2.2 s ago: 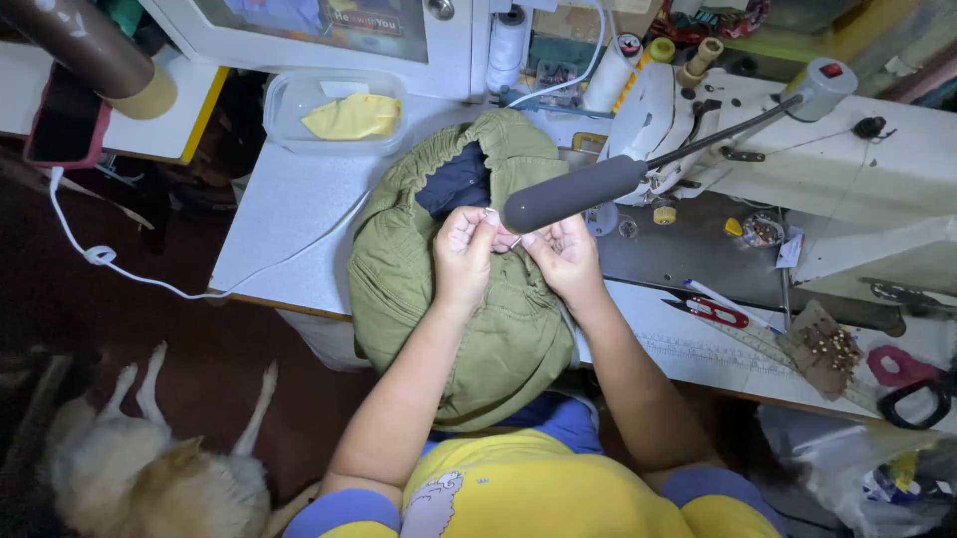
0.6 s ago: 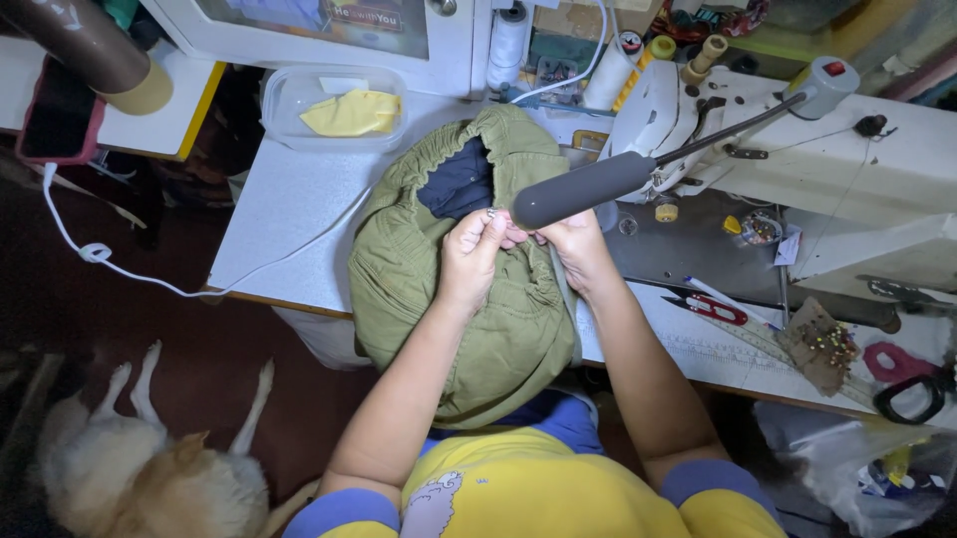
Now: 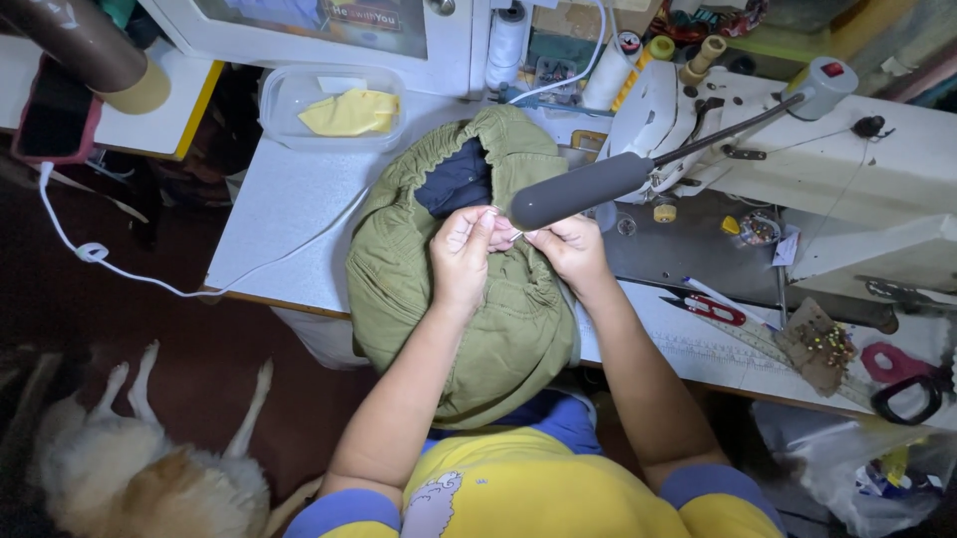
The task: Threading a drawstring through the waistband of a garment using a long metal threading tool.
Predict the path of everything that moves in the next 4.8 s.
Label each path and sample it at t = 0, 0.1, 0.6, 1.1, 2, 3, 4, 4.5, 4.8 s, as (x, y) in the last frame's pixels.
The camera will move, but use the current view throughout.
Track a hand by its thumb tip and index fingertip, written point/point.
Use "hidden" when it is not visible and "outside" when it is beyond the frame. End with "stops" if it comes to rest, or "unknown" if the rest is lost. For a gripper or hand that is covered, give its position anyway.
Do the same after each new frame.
left hand: (486, 213)/(495, 209) (487, 213)/(495, 209) (488, 214)/(499, 210) (487, 214)/(501, 211) (486, 213)/(501, 213) (519, 230)/(509, 222) (513, 230)/(508, 224) (505, 225)/(504, 212) (507, 226)/(508, 223)

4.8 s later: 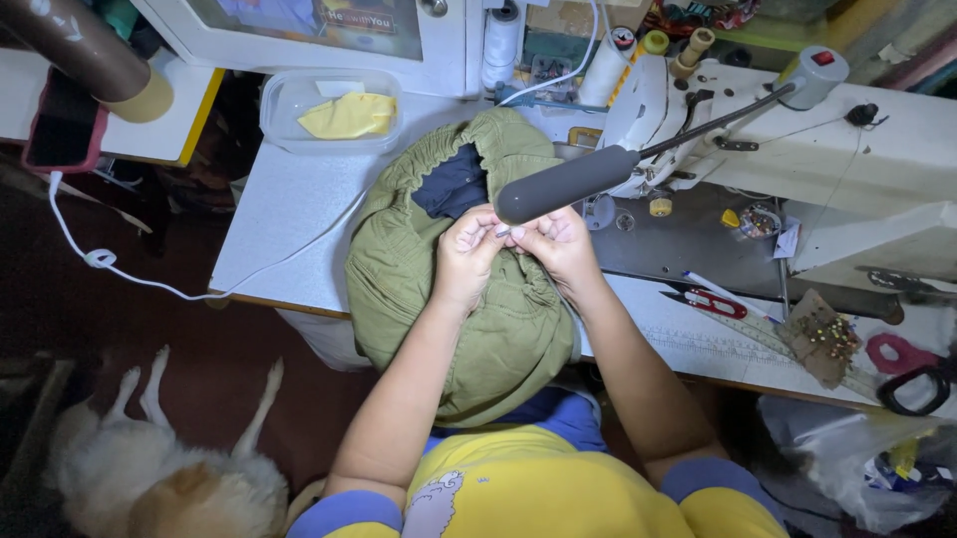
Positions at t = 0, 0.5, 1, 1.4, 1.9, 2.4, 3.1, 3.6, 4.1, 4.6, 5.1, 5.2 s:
grey-green drawstring: (564, 300) (549, 268) (552, 266) (553, 268) (554, 266) (549, 269) (551, 270) (547, 264) (540, 258) (526, 251) (547, 262) (554, 270)
metal threading tool: (502, 232) (494, 224) (498, 226) (497, 226) (497, 225) (497, 224) (496, 221) (500, 218) (503, 215) (506, 216) (507, 213) (516, 198)
left hand: (504, 224)/(506, 221) (494, 219)/(497, 222) (506, 229)/(511, 229) (509, 227)/(519, 231) (511, 232)/(521, 240) (505, 223)/(512, 244) (516, 232)/(507, 219) (510, 223)/(516, 233) (507, 223)/(516, 236) stops
right hand: (511, 227)/(519, 211) (518, 222)/(515, 210) (516, 223)/(515, 208) (524, 218)/(523, 198) (515, 230)/(513, 203) (526, 224)/(526, 209) (520, 223)/(521, 207) (519, 217)/(518, 204) (513, 221)/(512, 204) (515, 222)/(513, 209) (531, 221)/(530, 212) (530, 218)/(524, 213)

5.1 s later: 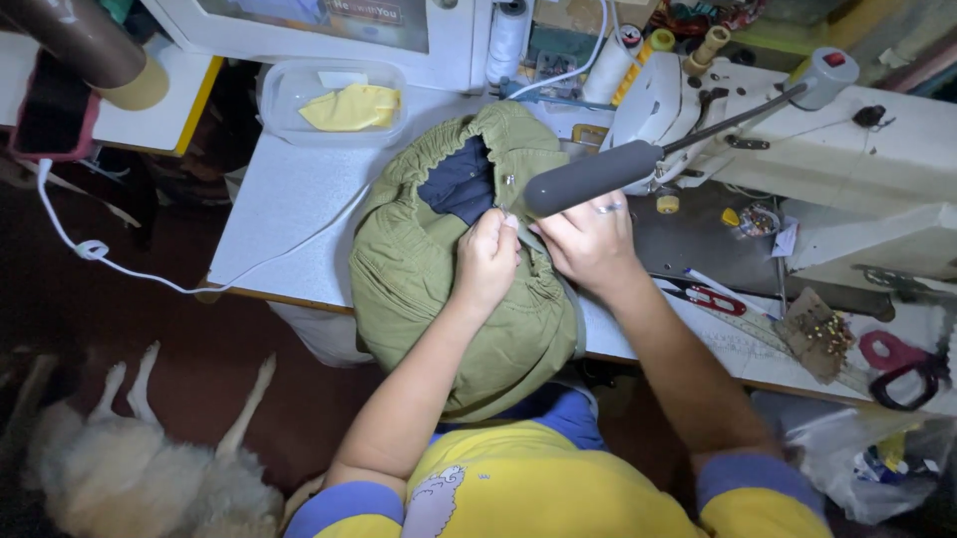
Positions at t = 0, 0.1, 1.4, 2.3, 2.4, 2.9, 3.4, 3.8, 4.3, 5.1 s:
grey-green drawstring: (547, 260) (555, 269) (578, 310) (550, 259) (549, 259) (538, 252) stops
left hand: (509, 217)/(513, 237) (512, 218)/(515, 240) (515, 220)/(516, 230) (511, 215)/(522, 224) (512, 214)/(521, 219) (507, 215)/(514, 221) (507, 222)/(514, 227) (508, 222)/(516, 227) (511, 226)/(525, 232) (508, 225)/(518, 241)
right hand: (533, 220)/(531, 210) (533, 216)/(526, 211) (535, 225)/(530, 228) (507, 217)/(503, 208) (503, 216)/(499, 204) (501, 216)/(502, 199) (508, 223)/(514, 200) (506, 225)/(518, 197) (517, 218)/(517, 196) (522, 212)/(510, 203)

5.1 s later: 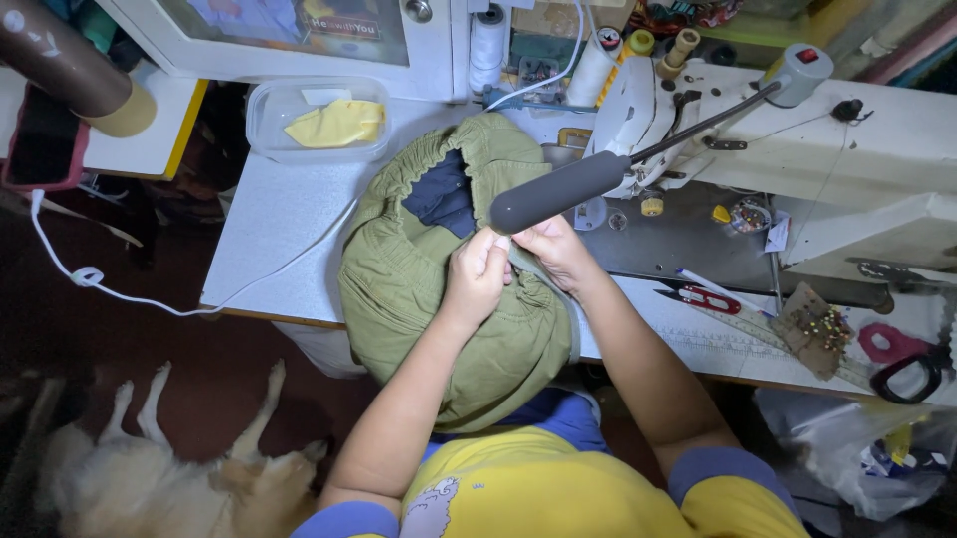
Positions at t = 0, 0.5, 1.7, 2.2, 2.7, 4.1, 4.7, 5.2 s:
olive green shorts: (452, 276) (452, 276) (452, 276) (452, 276) (452, 276) (476, 316) (497, 338) (498, 341)
grey-green drawstring: (534, 269) (534, 270) (536, 270) (537, 270) (537, 270) (577, 275) hidden hidden
metal threading tool: hidden hidden hidden hidden hidden hidden (573, 327) (546, 323)
left hand: (499, 241)/(509, 257) (503, 243)/(509, 262) (507, 245)/(507, 261) (505, 243)/(508, 258) (507, 241)/(502, 244) (526, 233)/(507, 225) (540, 304)/(529, 268) (570, 268)/(569, 261)
right hand: (514, 225)/(502, 216) (514, 224)/(503, 212) (513, 227)/(503, 214) (516, 226)/(509, 225) (514, 230)/(505, 216) (545, 312)/(550, 315) (580, 329)/(563, 323) (558, 321)/(551, 318)

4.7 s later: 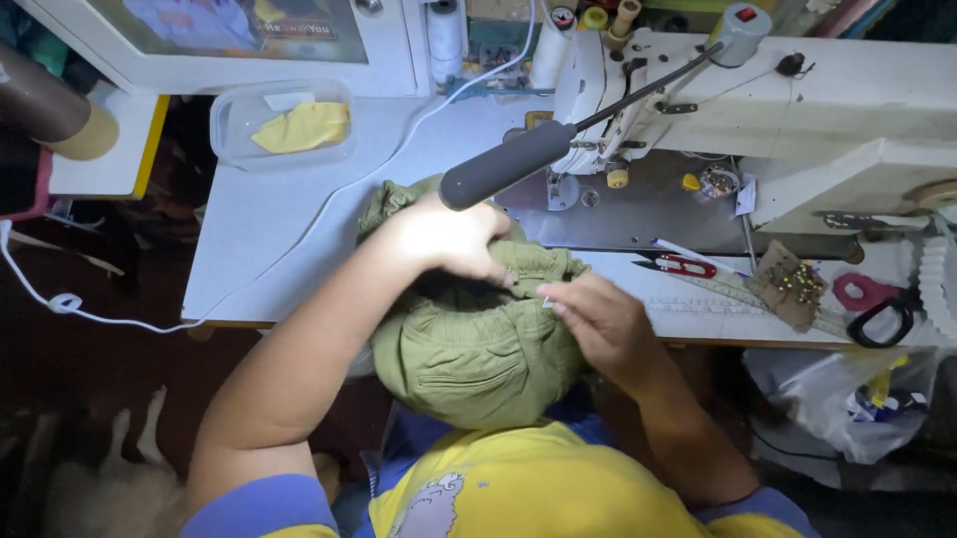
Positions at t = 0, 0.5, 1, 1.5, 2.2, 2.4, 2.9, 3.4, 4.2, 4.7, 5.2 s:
olive green shorts: (471, 317) (473, 320) (480, 329) (482, 329) (476, 330) (475, 329) (474, 336) (475, 339) stops
grey-green drawstring: hidden hidden (541, 282) (586, 318) (547, 279) (545, 281) (540, 305) (547, 300) (585, 324) (565, 308) (543, 325)
metal threading tool: (547, 300) (523, 302) (539, 298) (546, 281) (539, 268) (540, 271) (521, 304) (535, 303) (559, 272) (550, 275) (532, 317)
left hand: (513, 282)/(502, 249) (539, 244)/(539, 238) (512, 237)/(526, 215) (495, 260)/(531, 213) (523, 249)/(525, 211) (526, 244)/(527, 211) (513, 255)/(530, 233) (510, 273)/(539, 239) (520, 266)/(530, 244) (523, 277)/(533, 260) (509, 296)/(511, 281)
right hand: (554, 302)/(537, 298) (535, 298)/(527, 296) (553, 293)/(550, 292) (558, 281)/(555, 282) (552, 268)/(549, 262) (553, 274)/(548, 270) (539, 311)/(528, 294) (551, 297)/(538, 285) (569, 269)/(558, 256) (562, 286)/(542, 263) (543, 346)/(537, 291)

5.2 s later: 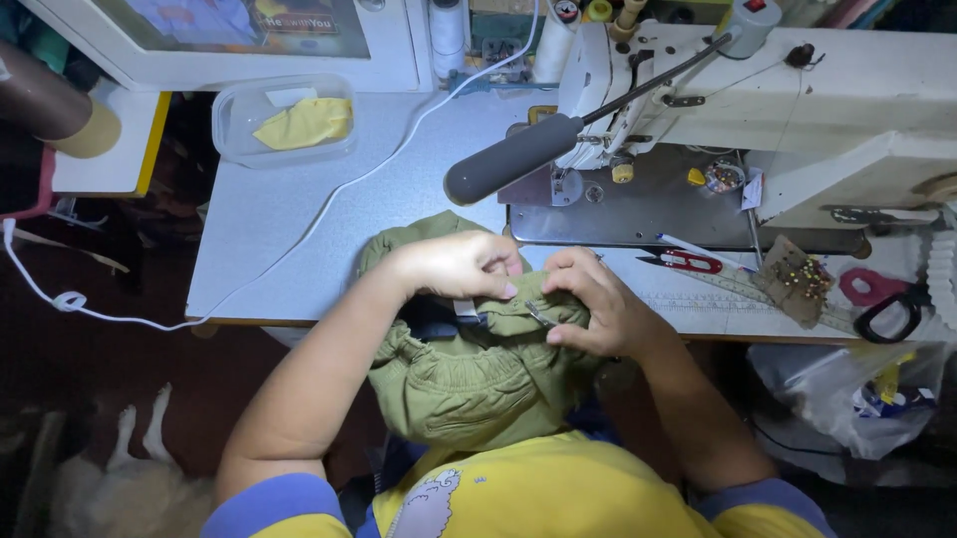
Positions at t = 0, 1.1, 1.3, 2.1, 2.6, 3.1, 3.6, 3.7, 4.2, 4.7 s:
grey-green drawstring: (547, 321) (549, 307) (555, 303) (553, 305) (559, 296) (560, 311) (560, 316) (566, 313) (559, 313) (560, 332)
metal threading tool: (535, 314) (533, 306) (544, 310) (546, 317) (545, 320) (545, 324) (542, 333) (553, 331) (551, 339) (550, 348)
left hand: (512, 293)/(514, 277) (523, 278)/(515, 284) (529, 271)/(516, 278) (532, 277)/(529, 275) (517, 284)/(521, 275) (523, 297)/(526, 290) (523, 309)/(521, 296) (520, 313)/(526, 308) (540, 308)/(539, 307) (515, 328)/(517, 318)
right hand: (547, 343)/(541, 287) (550, 307)/(551, 290) (562, 304)/(574, 318) (559, 300)/(553, 305) (570, 292)/(561, 300) (561, 322)/(557, 309) (553, 319)/(556, 308) (566, 313)/(556, 301) (552, 316)/(543, 286) (555, 333)/(539, 305)

